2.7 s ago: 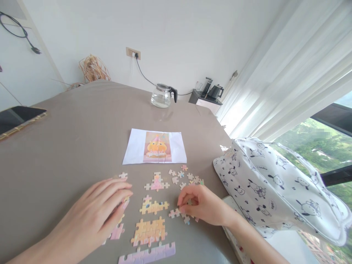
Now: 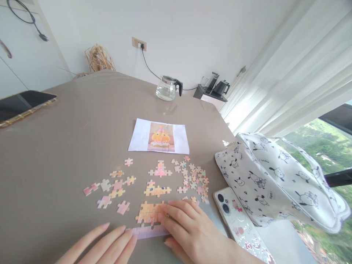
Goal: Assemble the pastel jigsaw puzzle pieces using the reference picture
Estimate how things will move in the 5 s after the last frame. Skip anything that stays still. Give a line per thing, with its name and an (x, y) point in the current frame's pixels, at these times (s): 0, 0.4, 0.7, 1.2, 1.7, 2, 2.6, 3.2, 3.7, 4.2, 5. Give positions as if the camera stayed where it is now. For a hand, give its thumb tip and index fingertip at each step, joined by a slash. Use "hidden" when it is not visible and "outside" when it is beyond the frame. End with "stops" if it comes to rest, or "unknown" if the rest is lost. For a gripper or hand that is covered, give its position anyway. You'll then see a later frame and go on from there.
large orange and pink puzzle section: (152, 213) (153, 210) (154, 207) stops
right hand: (164, 239)/(159, 217) (165, 236)/(161, 212) (166, 232)/(162, 209) (171, 222)/(164, 203) (165, 212)/(162, 195) (166, 213)/(160, 195) (161, 215)/(164, 189) (161, 216)/(164, 191) (174, 193)/(167, 189) (170, 190)/(169, 192) (172, 194)/(170, 197)

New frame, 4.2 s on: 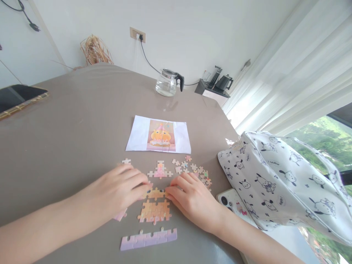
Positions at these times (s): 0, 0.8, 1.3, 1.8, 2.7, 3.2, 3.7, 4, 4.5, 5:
narrow yellow puzzle section with eyes: (156, 194) (157, 198) (157, 198) (155, 197) (155, 199) (155, 199) (155, 200) (155, 201) (156, 201) (156, 194)
left hand: (128, 196)/(144, 194) (125, 199)/(147, 196) (125, 193)/(147, 198) (145, 207)/(150, 203) (142, 219)/(152, 204) (135, 235)/(149, 202) outside/(150, 203) outside/(150, 209) outside/(152, 209) (135, 263)/(153, 203)
right hand: (170, 192)/(169, 194) (172, 196)/(170, 200) (173, 196)/(170, 200) (160, 224)/(159, 206) (160, 214)/(157, 207) (160, 215)/(158, 209) (161, 217)/(156, 204) (167, 214)/(165, 209) (165, 219)/(162, 211) (160, 212)/(160, 200)

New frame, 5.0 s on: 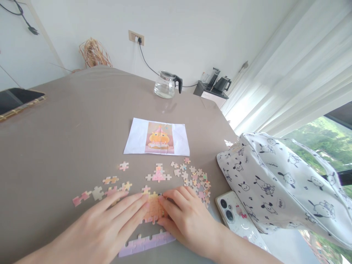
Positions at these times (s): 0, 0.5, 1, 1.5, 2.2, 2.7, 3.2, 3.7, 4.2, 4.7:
left hand: outside/(152, 208) outside/(142, 218) (129, 252)/(140, 207) (128, 251)/(140, 207) (127, 258)/(141, 208) outside/(141, 210) outside/(142, 216) (128, 247)/(141, 216) (127, 257)/(142, 216) (130, 263)/(143, 205)
right hand: (158, 217)/(158, 204) (160, 216)/(159, 206) (158, 216)/(158, 205) (161, 216)/(158, 203) (162, 215)/(157, 205) (165, 213)/(162, 204) (163, 219)/(165, 213) (163, 222)/(164, 216) (167, 213)/(162, 216) (165, 217)/(162, 214)

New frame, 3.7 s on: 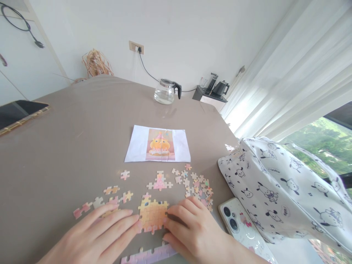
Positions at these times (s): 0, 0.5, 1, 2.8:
left hand: (129, 262)/(142, 227) outside/(143, 228) outside/(144, 215) unknown
right hand: (165, 233)/(166, 227) (169, 224)/(164, 227) (167, 228)/(164, 225) (158, 246)/(159, 222)

